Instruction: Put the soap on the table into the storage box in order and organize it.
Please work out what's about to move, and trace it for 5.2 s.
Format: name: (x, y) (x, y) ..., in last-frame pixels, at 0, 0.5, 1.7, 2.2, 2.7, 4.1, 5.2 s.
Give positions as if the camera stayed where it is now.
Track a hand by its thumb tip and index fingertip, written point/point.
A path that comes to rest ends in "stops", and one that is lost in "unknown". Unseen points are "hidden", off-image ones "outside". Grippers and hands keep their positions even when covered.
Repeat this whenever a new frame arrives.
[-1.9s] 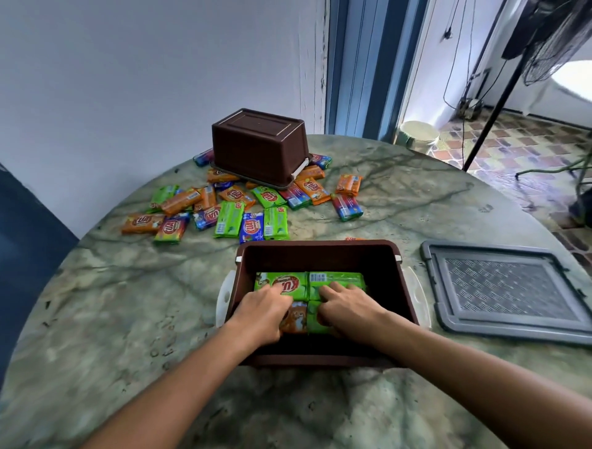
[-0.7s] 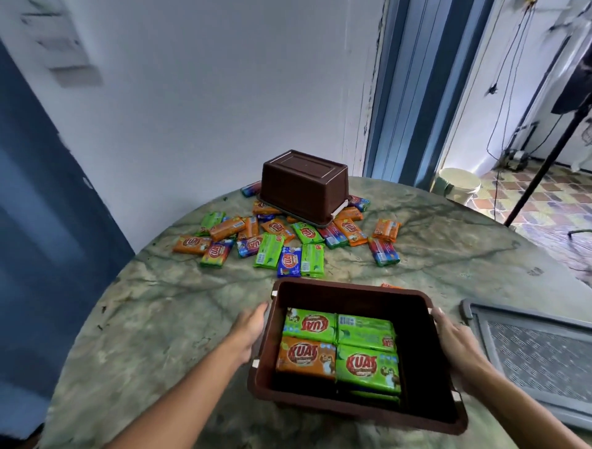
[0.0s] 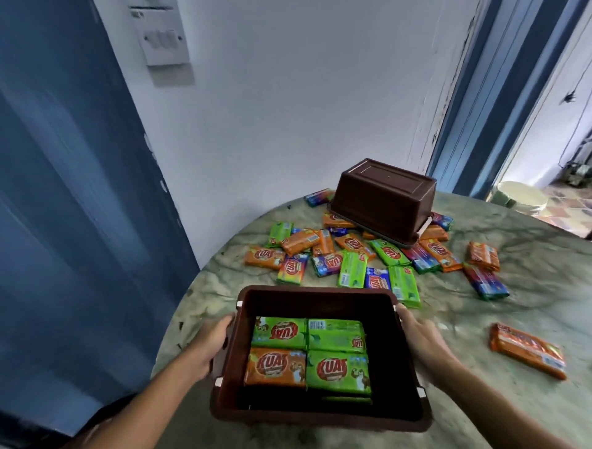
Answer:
rainbow soap bar: (293, 268) (296, 266) (282, 324) (287, 327) (275, 323) stops
green soap bar: (352, 269) (350, 272) (324, 323) (319, 327) (330, 324) stops
orange soap bar: (265, 257) (265, 257) (265, 257) (265, 257) (265, 257) (284, 365) (285, 356)
rainbow soap bar: (328, 263) (328, 263) (328, 263) (328, 263) (328, 263) (337, 360) (333, 364)
left hand: (235, 313)/(247, 328) (298, 266)/(288, 260) (272, 343)/(276, 318) (283, 336)/(286, 316) (284, 273)/(288, 267) (284, 388)/(283, 352) (306, 383)/(318, 315)
right hand: (395, 306)/(386, 333) (364, 262)/(339, 244) (306, 332)/(333, 308) (331, 330)/(329, 322) (307, 295)/(303, 295) (343, 382)/(343, 345) (323, 338)/(343, 317)

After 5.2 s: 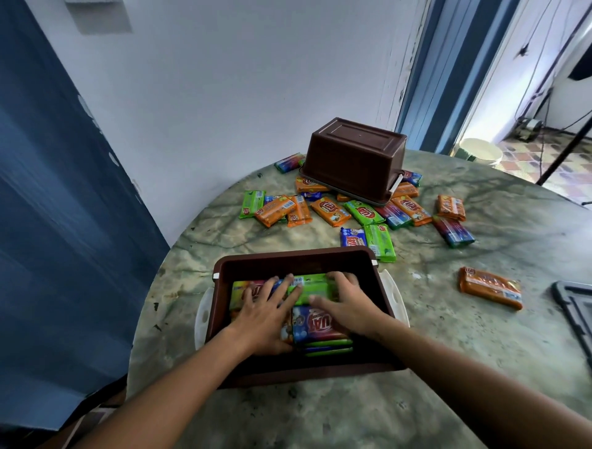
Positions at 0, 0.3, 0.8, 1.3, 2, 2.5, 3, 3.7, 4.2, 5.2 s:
rainbow soap bar: (319, 324) (328, 321) (342, 319) (309, 324) stops
left hand: (294, 345)/(300, 280) (316, 354)/(316, 280) (325, 339)/(339, 284) (271, 356)/(280, 277) (280, 351)/(278, 278) (278, 354)/(278, 282) (278, 351)/(284, 284) (279, 353)/(284, 282) (282, 358)/(285, 284) (244, 270)/(244, 259)
right hand: (307, 301)/(326, 278) (330, 264)/(318, 281) (336, 278)/(318, 292) (309, 336)/(293, 279) (312, 348)/(290, 283) (310, 350)/(287, 283) (333, 367)/(311, 297) (324, 345)/(290, 283) (323, 348)/(292, 283) (349, 273)/(338, 268)

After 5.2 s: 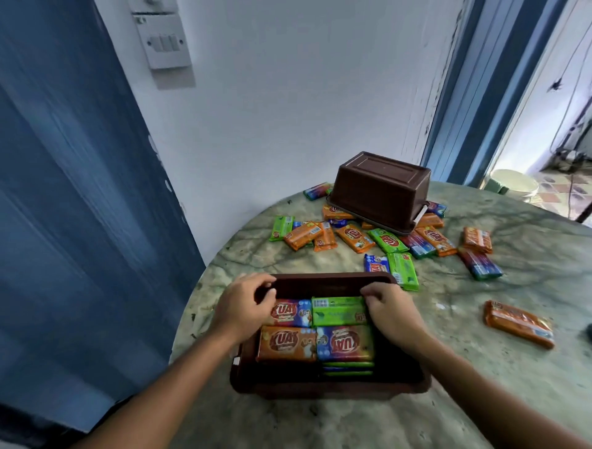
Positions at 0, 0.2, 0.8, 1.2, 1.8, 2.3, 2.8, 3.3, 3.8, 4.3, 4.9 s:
brown storage box with white latches: (328, 333) (328, 337) (301, 296) stops
green soap bar: (281, 228) (281, 228) (281, 228) (280, 231) (275, 233) (272, 231) (270, 263) (265, 256) stops
orange soap bar: (303, 235) (303, 235) (303, 235) (302, 234) (303, 244) (306, 238) (304, 267) (306, 262) stops
rainbow soap bar: (299, 225) (299, 225) (299, 225) (299, 225) (299, 225) (299, 225) (299, 225) (299, 225) (300, 237) (290, 234) (269, 270)
orange soap bar: (325, 237) (325, 237) (325, 237) (325, 237) (325, 237) (325, 237) (325, 237) (325, 237) (324, 239) (322, 240) (309, 280)
left hand: (276, 288)/(275, 278) (245, 290)/(253, 314) (237, 250)/(240, 262) (287, 213)/(284, 206) (280, 236)/(278, 215) (265, 248)/(283, 218) (267, 269)/(280, 259) (279, 241)/(286, 242) (282, 239)/(313, 229) (288, 246)/(291, 232) (271, 291)/(270, 273)
right hand: (370, 297)/(361, 292) (410, 286)/(412, 298) (358, 255)/(365, 281) (308, 224)/(302, 212) (306, 244)/(300, 227) (303, 250)/(308, 229) (303, 270)/(307, 259) (298, 245)/(300, 247) (311, 233)/(319, 227) (321, 245)/(319, 226) (317, 295)/(298, 259)

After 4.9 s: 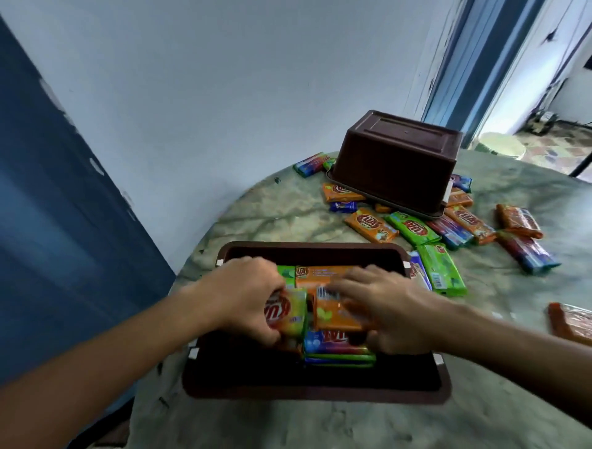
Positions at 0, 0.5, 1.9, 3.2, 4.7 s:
brown storage box with white latches: (316, 321) (316, 321) (316, 321) (310, 319) outside
rainbow soap bar: (282, 311) (274, 326) hidden hidden hidden
orange soap bar: (339, 309) (322, 324) (322, 342) stops
left hand: (284, 338)/(276, 303) (266, 364)/(266, 329) (263, 381)/(301, 274) (214, 274)/(222, 294) outside
right hand: (355, 335)/(319, 278) (332, 338)/(302, 303) (343, 350)/(311, 278) (419, 269)/(401, 305) outside

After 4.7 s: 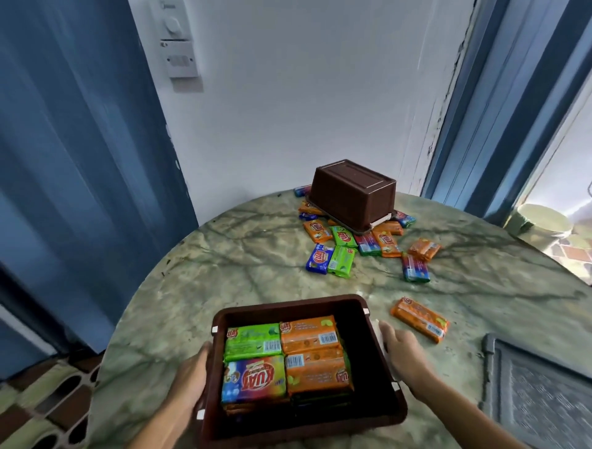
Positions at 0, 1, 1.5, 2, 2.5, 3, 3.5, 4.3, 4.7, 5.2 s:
left hand: (214, 341)/(229, 364) (264, 400)/(267, 351) (264, 415)/(279, 339) (265, 414)/(280, 337) (268, 417)/(279, 337) (265, 398)/(280, 334) (291, 410)/(278, 324) (286, 410)/(274, 327) (291, 421)/(273, 325) (519, 337)/(510, 313)
right hand: (381, 321)/(379, 350) (301, 398)/(289, 350) (317, 398)/(299, 344) (323, 389)/(310, 349) (315, 376)/(304, 348) (330, 395)/(291, 336) (315, 408)/(299, 324) (329, 324)/(317, 340) (323, 343)/(333, 342) outside

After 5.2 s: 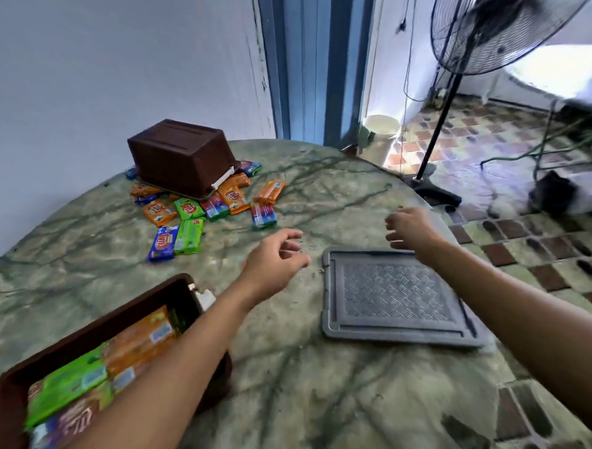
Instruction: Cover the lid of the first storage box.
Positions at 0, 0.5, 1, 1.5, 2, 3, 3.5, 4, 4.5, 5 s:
brown storage box with white latches: (111, 370) (111, 370) (111, 370) (111, 370) (111, 370) outside (137, 406) (138, 385) (139, 384) (167, 369)
grey plastic lid: (400, 294) (389, 293) (170, 296) (138, 369) (144, 361) (145, 362) (137, 331) (131, 318) (120, 325) (122, 316)
left hand: (310, 256)/(305, 235) (359, 277)/(331, 257) (63, 342)/(46, 322) outside/(9, 429) outside outside (3, 392)/outside (5, 375)/(0, 413) (29, 360)/outside (254, 272)/(233, 252)
right hand: (388, 223)/(387, 227) (439, 284)/(444, 268) (215, 261)/(213, 242) (189, 329)/(192, 316) (201, 325)/(208, 328) (199, 308)/(212, 327) (185, 280)/(204, 291) (179, 269)/(199, 278) (187, 287)/(198, 270) (311, 228)/(276, 205)

